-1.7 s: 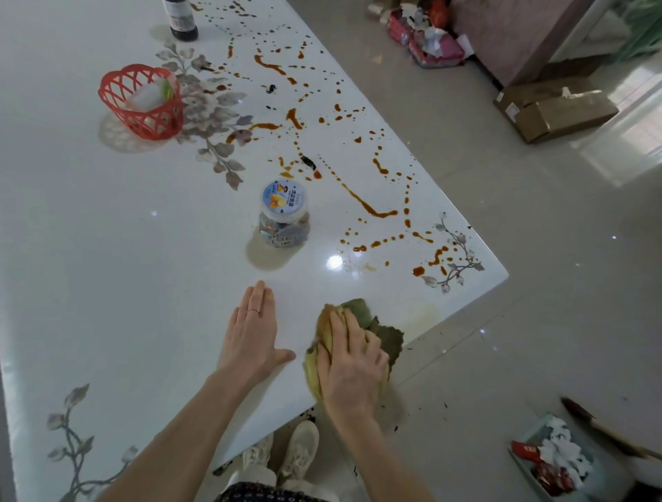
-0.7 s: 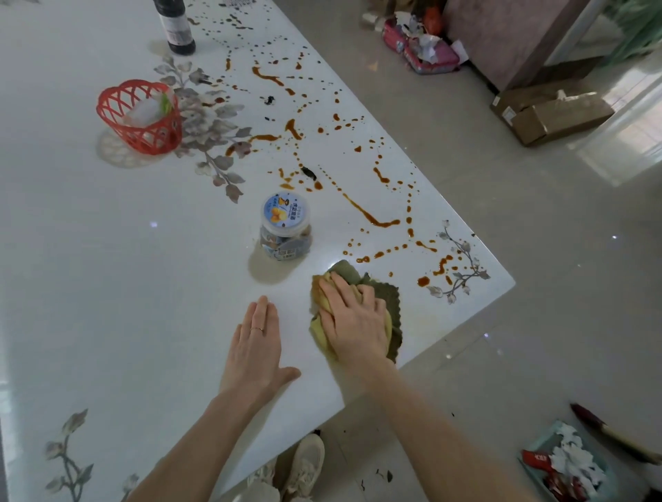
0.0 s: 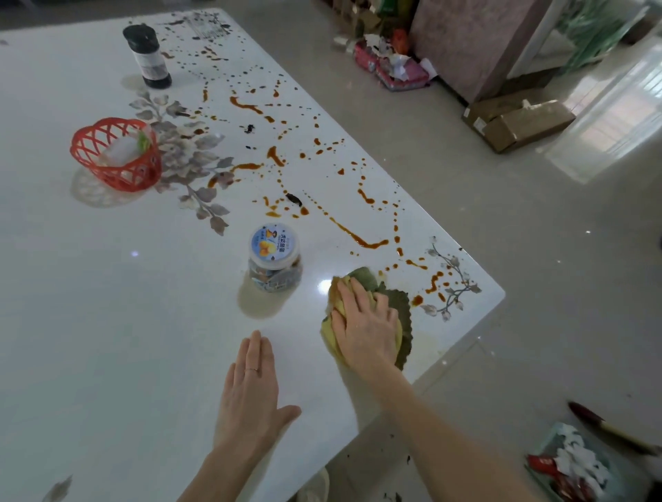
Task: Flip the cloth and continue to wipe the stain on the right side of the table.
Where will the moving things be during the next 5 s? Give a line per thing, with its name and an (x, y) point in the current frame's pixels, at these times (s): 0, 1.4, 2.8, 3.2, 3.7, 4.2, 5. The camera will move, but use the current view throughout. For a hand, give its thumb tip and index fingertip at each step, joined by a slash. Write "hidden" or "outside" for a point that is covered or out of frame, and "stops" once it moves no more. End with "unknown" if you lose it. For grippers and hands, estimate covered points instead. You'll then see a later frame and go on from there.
green and yellow cleaning cloth: (367, 318) (440, 333) (465, 305) (442, 281) (423, 265) (407, 262) (405, 254)
left hand: (302, 393)/(259, 330) (330, 352)/(325, 307) (368, 339)/(327, 300) (368, 338)/(329, 299) stops
right hand: (336, 307)/(344, 285) (413, 321)/(429, 302) (444, 300)/(452, 282) (416, 286)/(410, 265) (395, 269)/(386, 250) (381, 264)/(376, 247) (375, 259)/(375, 242)

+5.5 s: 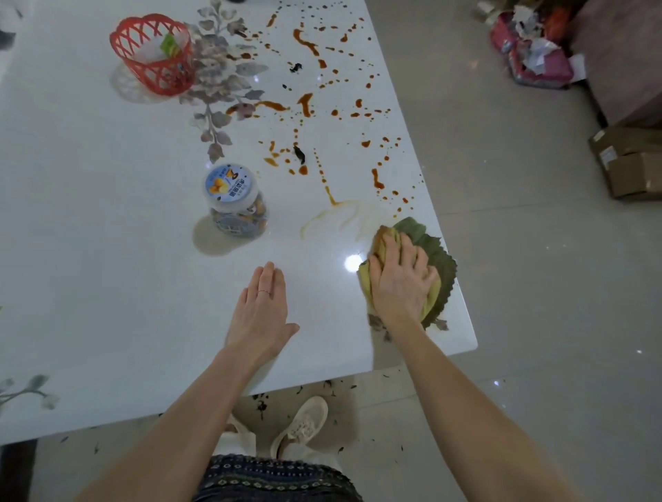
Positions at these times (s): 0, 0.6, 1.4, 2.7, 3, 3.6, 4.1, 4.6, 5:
green and yellow cleaning cloth: (408, 271) (422, 309) (441, 303) (430, 247) (443, 279) (423, 256) (401, 259) (407, 233) (388, 222)
left hand: (299, 317)/(276, 262) (299, 316)/(275, 262) (366, 313)/(348, 260) (382, 292)/(345, 259) (378, 294)/(341, 261) (377, 288)/(337, 258) (360, 283)/(321, 251) (353, 284)/(310, 266) (351, 278)/(310, 269)
right hand: (374, 257)/(390, 241) (389, 302)/(398, 283) (409, 290)/(427, 277) (420, 235)/(430, 215) (428, 275)/(437, 253) (399, 263)/(393, 242) (370, 266)/(364, 249) (381, 250)/(371, 220) (373, 249)/(351, 234)

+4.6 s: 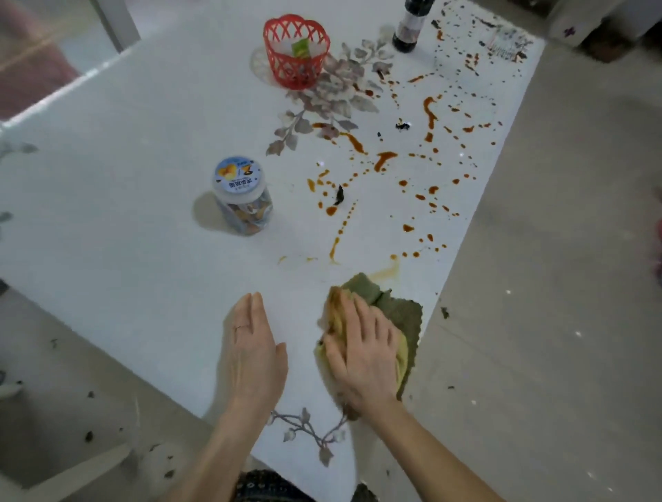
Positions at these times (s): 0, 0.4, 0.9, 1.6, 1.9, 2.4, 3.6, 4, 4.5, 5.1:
green and yellow cleaning cloth: (369, 335) (363, 312) (343, 252) (374, 287) (388, 313) (394, 331) (397, 348) (433, 273) (408, 271) (390, 257)
left hand: (278, 340)/(252, 293) (285, 333)/(254, 295) (285, 331)/(252, 295) (284, 334)/(252, 298) (283, 336)/(253, 301) (283, 337)/(253, 301) (285, 336)/(254, 303) (293, 332)/(256, 300) (325, 300)/(276, 275) (327, 300)/(272, 271)
right hand: (332, 331)/(348, 296) (327, 324)/(322, 294) (307, 254)/(308, 228) (341, 294)/(339, 261) (356, 325)/(358, 292) (366, 332)/(379, 304) (383, 335)/(404, 318) (419, 260)/(435, 247) (380, 276)/(373, 255) (361, 268)/(350, 246)

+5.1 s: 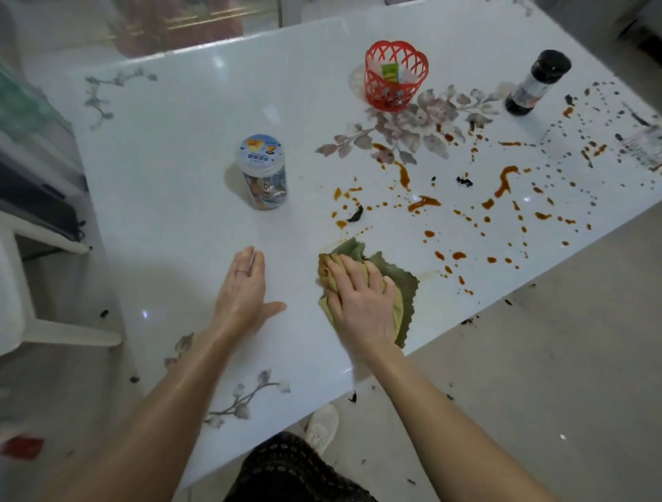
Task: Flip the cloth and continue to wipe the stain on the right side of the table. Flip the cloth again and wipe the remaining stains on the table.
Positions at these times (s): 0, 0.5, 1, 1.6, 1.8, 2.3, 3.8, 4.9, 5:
green and yellow cleaning cloth: (367, 294) (355, 266) (325, 263) (313, 234) (311, 228) (321, 260) (377, 275) (352, 227) (343, 255)
left hand: (285, 299)/(253, 247) (288, 295)/(254, 244) (289, 294)/(253, 243) (286, 294)/(241, 242) (286, 296)/(241, 243) (287, 296)/(241, 244) (307, 307)/(307, 313) (339, 265)/(354, 246) (356, 306)/(354, 290)
right hand: (332, 288)/(337, 264) (321, 257)/(329, 234) (288, 261)/(291, 237) (276, 233)/(280, 214) (273, 228)/(276, 209) (286, 267)/(284, 241) (343, 262)/(347, 233) (411, 237)/(406, 222) (430, 239)/(419, 227)

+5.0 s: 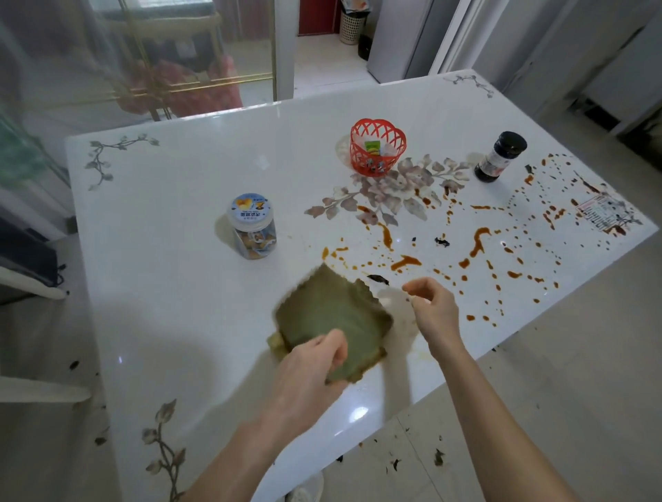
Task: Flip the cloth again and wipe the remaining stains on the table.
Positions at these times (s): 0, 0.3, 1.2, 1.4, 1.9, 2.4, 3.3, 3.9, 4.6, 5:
green and yellow cleaning cloth: (331, 324) (332, 335) (327, 343) (351, 323) (355, 352) (374, 354) (384, 333) (294, 325) (321, 279) (314, 237)
left hand: (343, 375)/(341, 360) (291, 332)/(282, 331) (255, 326)/(253, 318) (249, 330)/(249, 322) (261, 327)/(263, 319) (284, 330)/(287, 321) (312, 338)/(314, 329) (237, 329)/(239, 317) (264, 307)/(269, 294) (280, 303)/(287, 289)
right hand: (412, 302)/(402, 291) (320, 319)/(327, 304) (269, 347)/(293, 311) (306, 322)/(324, 291) (307, 357)/(325, 317) (337, 348)/(367, 310) (364, 355)/(355, 326) (253, 353)/(243, 318) (296, 282)/(292, 259) (289, 240)/(278, 221)

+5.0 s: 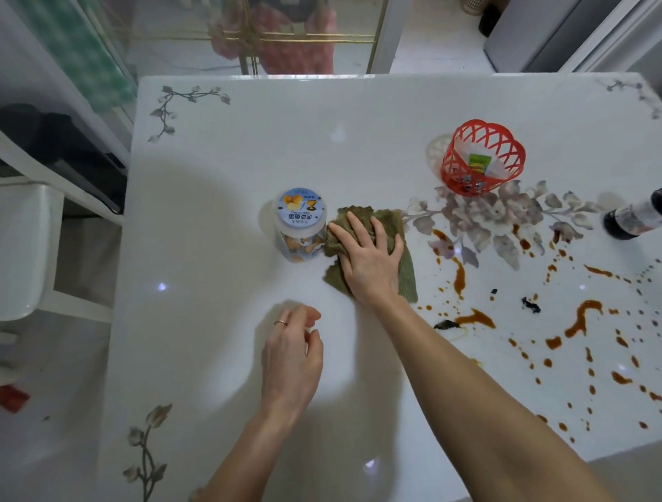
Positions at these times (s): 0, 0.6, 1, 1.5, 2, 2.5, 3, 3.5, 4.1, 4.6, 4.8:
green and yellow cleaning cloth: (370, 255) (372, 263) (335, 295) (363, 336) (403, 322) (415, 357) (340, 357) (408, 310) (416, 366) (450, 407) (458, 413)
left hand: (309, 332)/(321, 318) (317, 311)/(323, 303) (292, 301)/(295, 310) (297, 303)/(298, 312) (329, 326)/(321, 284) (336, 339)/(319, 294) (260, 352)/(266, 335) (286, 329)/(285, 337) (351, 354)/(348, 324) (368, 373)/(372, 336) (378, 375)/(380, 338)
right hand: (341, 251)/(334, 224) (341, 266)/(333, 239) (299, 292)/(298, 270) (330, 352)/(320, 321) (375, 321)/(374, 290) (383, 352)/(385, 317) (316, 359)/(307, 334) (375, 297)/(382, 269) (380, 363)/(382, 325) (418, 409)/(414, 370) (424, 402)/(431, 363)

